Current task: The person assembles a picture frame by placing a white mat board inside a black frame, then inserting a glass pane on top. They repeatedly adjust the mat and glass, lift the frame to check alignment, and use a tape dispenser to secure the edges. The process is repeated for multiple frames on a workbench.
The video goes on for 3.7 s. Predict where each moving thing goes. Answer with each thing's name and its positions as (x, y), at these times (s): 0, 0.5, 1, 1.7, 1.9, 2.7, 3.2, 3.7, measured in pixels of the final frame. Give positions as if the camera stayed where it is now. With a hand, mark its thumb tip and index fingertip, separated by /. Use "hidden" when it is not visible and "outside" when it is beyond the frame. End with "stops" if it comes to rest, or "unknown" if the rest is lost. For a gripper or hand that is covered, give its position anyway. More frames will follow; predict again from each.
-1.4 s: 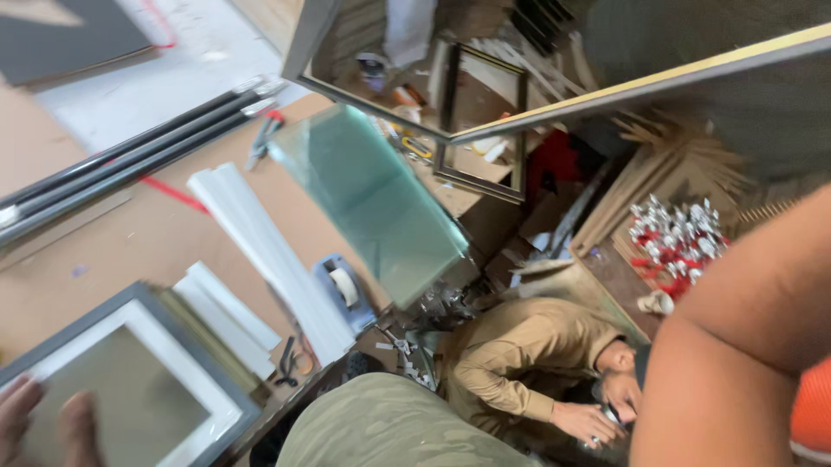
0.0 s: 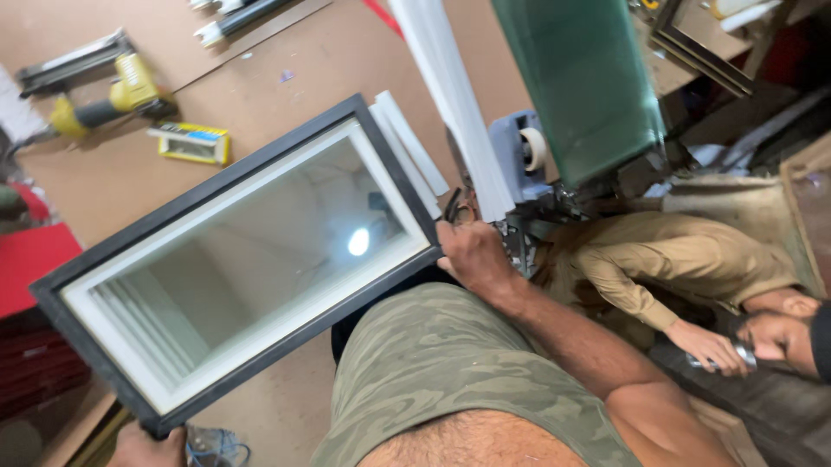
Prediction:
black rectangular picture frame: (240, 263) (254, 244) stops
clear glass pane: (578, 71) (578, 71) (618, 56) (636, 119) (496, 143) (254, 266) stops
right hand: (439, 266)/(449, 239) (634, 155)/(663, 168) (669, 151)/(680, 155) (692, 179)/(710, 150) (628, 202)/(640, 169) (403, 210)/(400, 180) (403, 207)/(399, 179) (401, 205)/(393, 180)

